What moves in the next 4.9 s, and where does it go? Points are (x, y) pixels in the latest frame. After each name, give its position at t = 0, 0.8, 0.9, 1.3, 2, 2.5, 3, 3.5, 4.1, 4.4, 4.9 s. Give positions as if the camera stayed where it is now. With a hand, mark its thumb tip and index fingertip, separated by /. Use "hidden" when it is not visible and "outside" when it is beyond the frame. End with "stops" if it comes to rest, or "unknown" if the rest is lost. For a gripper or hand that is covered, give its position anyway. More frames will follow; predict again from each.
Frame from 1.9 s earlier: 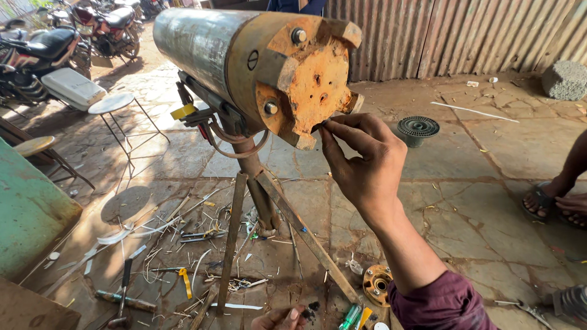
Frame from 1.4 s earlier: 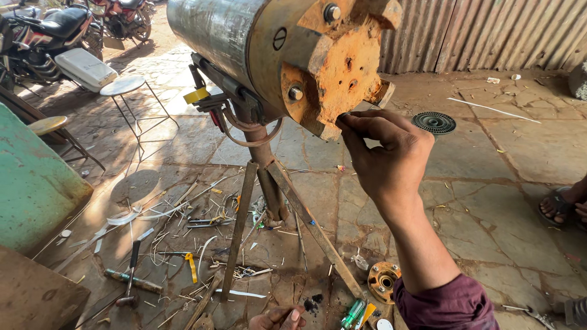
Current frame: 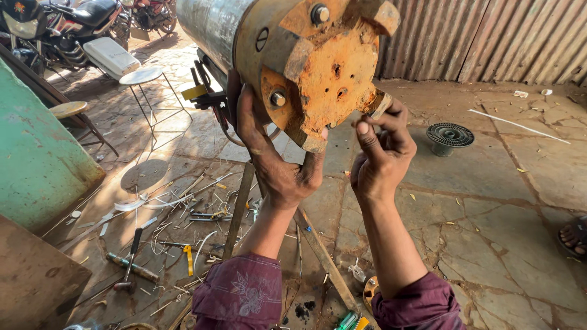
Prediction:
left hand: (327, 132)/(245, 92) (330, 140)/(237, 100) (333, 135)/(237, 99) (277, 200)/(209, 158) (230, 275)/(212, 243) (253, 266)/(243, 246) (290, 277)/(284, 264) (333, 304)/(340, 314) (324, 305)/(327, 301) (302, 293)/(303, 286) (342, 314)/(337, 289)
right hand: (356, 126)/(367, 115) (339, 124)/(371, 100) (340, 123)/(367, 109) (336, 142)/(368, 129) outside outside (324, 317)/(317, 309) (357, 306)/(356, 301) outside outside (349, 329)/(348, 310)

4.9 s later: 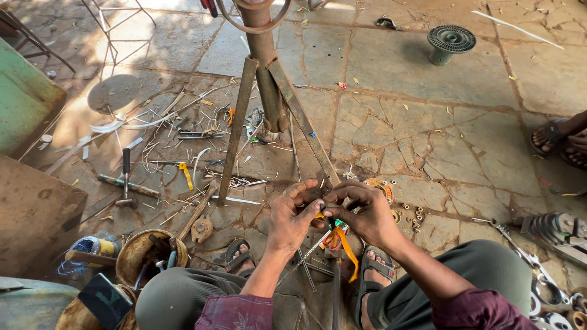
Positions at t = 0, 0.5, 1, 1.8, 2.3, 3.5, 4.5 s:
yellow-backed tape strip: (341, 238) (331, 234) (333, 218) (310, 219) hidden (317, 236) (329, 203)
small black rubber tape piece: hidden hidden (336, 199) (329, 210) (324, 217) (325, 196) hidden
left hand: (320, 203)/(316, 184) (319, 207)/(315, 190) (331, 207)/(333, 210) (328, 209)/(326, 214) (311, 210)/(307, 217) (321, 204)/(328, 212) (327, 210)/(329, 203)
right hand: (326, 212)/(326, 197) (333, 215)/(333, 207) (344, 195)/(343, 193) (335, 213)/(326, 198) (338, 226)/(335, 229) (336, 202)/(324, 190) (343, 202)/(333, 205)

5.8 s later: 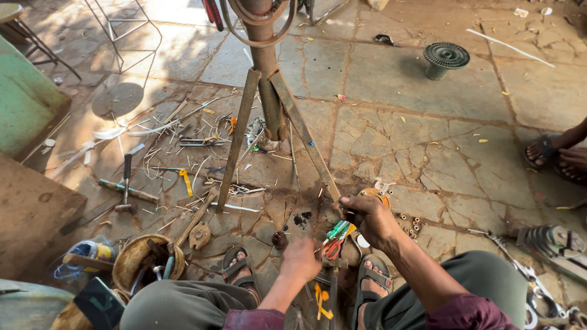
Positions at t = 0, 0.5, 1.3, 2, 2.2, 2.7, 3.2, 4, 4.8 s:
small black rubber tape piece: hidden (334, 233) hidden hidden hidden hidden (360, 132) outside outside
left hand: (325, 247)/(317, 244) (331, 234)/(334, 226) (336, 241)/(338, 230) (334, 240)/(335, 237) (334, 238)/(334, 238) (334, 235)/(340, 232) (346, 142)/(347, 132) (325, 4)/outside outside
right hand: (347, 198)/(341, 201) (332, 248)/(327, 234) (332, 249)/(336, 241) (343, 248)/(349, 244) (342, 246)/(341, 239) (342, 246)/(340, 240) (369, 149)/(364, 136) outside outside

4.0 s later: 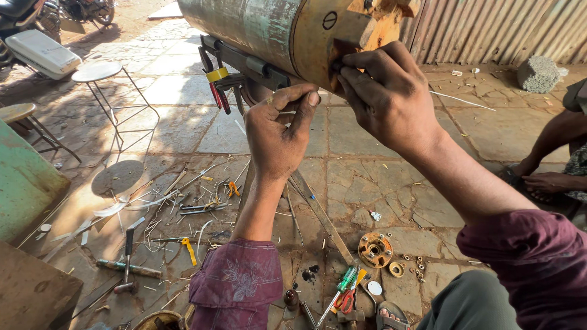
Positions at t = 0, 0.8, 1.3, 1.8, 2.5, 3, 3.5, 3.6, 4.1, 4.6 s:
yellow-backed tape strip: outside outside outside outside outside outside outside outside (343, 327) (390, 239)
left hand: (315, 97)/(313, 90) (333, 75)/(337, 63) (330, 74)/(337, 63) (332, 73)/(325, 45) (335, 81)/(341, 64) (324, 120)/(323, 101) (270, 216)/(265, 201) (270, 222)/(266, 211) (285, 223)/(278, 218) (360, 261)/(356, 243)
right hand: (346, 82)/(346, 73) (337, 83)/(345, 72) (337, 84)/(345, 64) (344, 76)/(349, 71) (341, 132)/(350, 74) (368, 220)/(368, 178) (356, 318)/(361, 311) outside/(358, 325) outside (386, 234)/(380, 233)

